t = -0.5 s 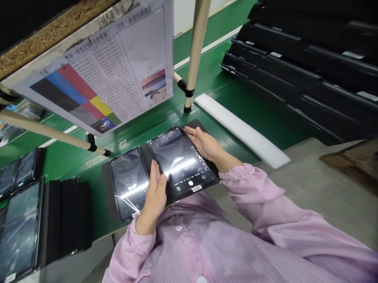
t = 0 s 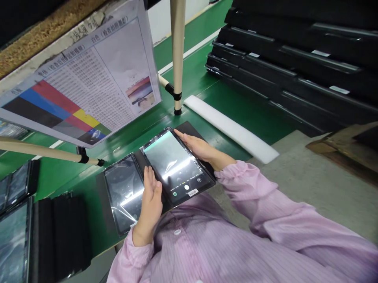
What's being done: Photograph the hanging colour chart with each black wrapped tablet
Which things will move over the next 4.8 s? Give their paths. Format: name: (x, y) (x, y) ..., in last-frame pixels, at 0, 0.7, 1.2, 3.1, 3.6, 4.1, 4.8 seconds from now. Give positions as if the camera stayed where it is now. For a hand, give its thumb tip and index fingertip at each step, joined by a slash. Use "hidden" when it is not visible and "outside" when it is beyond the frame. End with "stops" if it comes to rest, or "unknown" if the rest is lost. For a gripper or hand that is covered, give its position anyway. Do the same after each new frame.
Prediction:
black wrapped tablet: (176, 166) (173, 168) (167, 169) (167, 169) (167, 169) hidden hidden
black wrapped tablet: hidden hidden outside outside outside (120, 198) (122, 200)
black wrapped tablet: (13, 244) (13, 244) (13, 244) outside (33, 252) (191, 159) (196, 153)
flat black tray: (37, 236) (37, 236) (37, 236) outside outside (149, 189) (161, 223)
left hand: (157, 180)/(144, 166) (155, 186)/(141, 169) (120, 204)/(120, 192) outside outside (95, 246)/(95, 228) (96, 221)/(104, 205)
right hand: (181, 133)/(172, 130) (179, 140)/(178, 128) (172, 169)/(162, 162) (36, 245)/(60, 211) (89, 206)/(94, 180) (216, 145)/(209, 133) (129, 185)/(135, 168)

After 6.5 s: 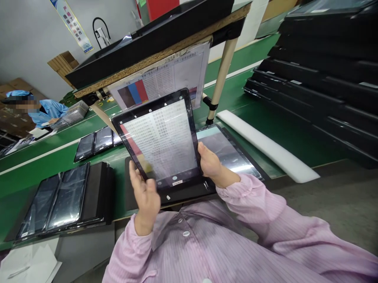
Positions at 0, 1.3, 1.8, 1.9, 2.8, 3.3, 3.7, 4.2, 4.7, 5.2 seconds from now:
black wrapped tablet: (159, 143) (155, 175) stops
black wrapped tablet: (230, 156) hidden (201, 145) (196, 144) (164, 142) (163, 142) (164, 151) (191, 164) (208, 163) (203, 162)
left hand: (150, 175)/(129, 160) (193, 181)/(180, 162) (225, 179)/(194, 150) (200, 177)/(166, 151) (177, 177)/(135, 166) (182, 179)/(134, 166) (143, 179)/(136, 165) (161, 171)/(155, 158) (182, 168)/(174, 157) (147, 179)/(149, 172)

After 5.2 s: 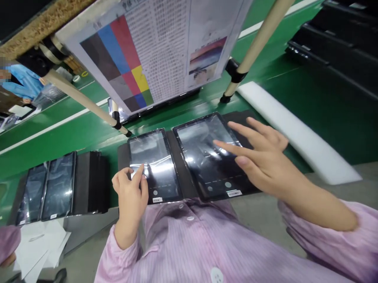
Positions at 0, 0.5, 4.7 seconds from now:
black wrapped tablet: (117, 110) hidden (131, 239)
left hand: (141, 176)/(144, 166) (155, 177)/(158, 167) (120, 250)/(127, 227)
right hand: (234, 156)/(214, 145) (249, 153)/(229, 153) (268, 79)/(224, 89)

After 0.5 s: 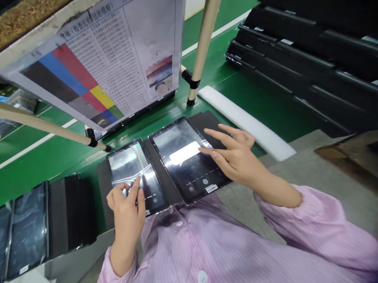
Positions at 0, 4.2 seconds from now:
left hand: (137, 191)/(139, 179) outside/(111, 256)
right hand: (212, 150)/(199, 152) (209, 88)/(180, 98)

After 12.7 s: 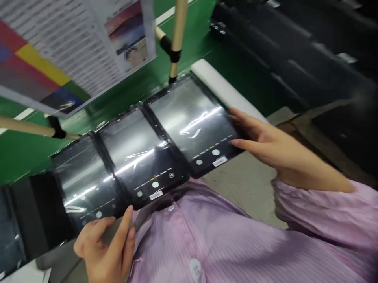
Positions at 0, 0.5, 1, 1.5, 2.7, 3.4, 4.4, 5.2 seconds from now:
black wrapped tablet: (87, 185) (87, 185) (87, 185) (82, 197) (80, 161) (72, 175) (84, 194) (36, 261)
black wrapped tablet: (141, 157) (141, 157) (141, 157) (141, 157) (141, 157) (141, 157) (141, 157) (159, 181)
left hand: (124, 220)/(129, 207) (107, 223)/(105, 208) (39, 222)/(37, 205) (43, 222)/(44, 205) (128, 190)/(43, 194) (59, 220)/(50, 190) (44, 210)/(51, 192) (121, 239)/(131, 201)

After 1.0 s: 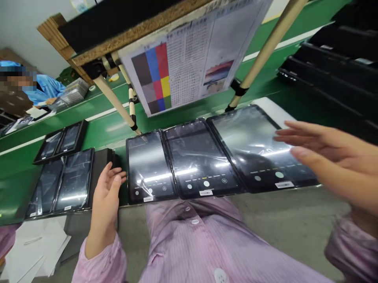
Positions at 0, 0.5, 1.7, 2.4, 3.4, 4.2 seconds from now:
black wrapped tablet: (150, 167) (149, 170) (187, 135) (188, 139) (146, 170) (145, 183)
black wrapped tablet: (200, 157) (200, 157) (200, 157) (200, 157) (200, 157) (225, 177)
left hand: (119, 174)/(114, 165) (123, 174)/(119, 167) (194, 175)/(146, 150) (153, 169)/(146, 152) (122, 169)/(122, 161) (184, 209)/(188, 189)

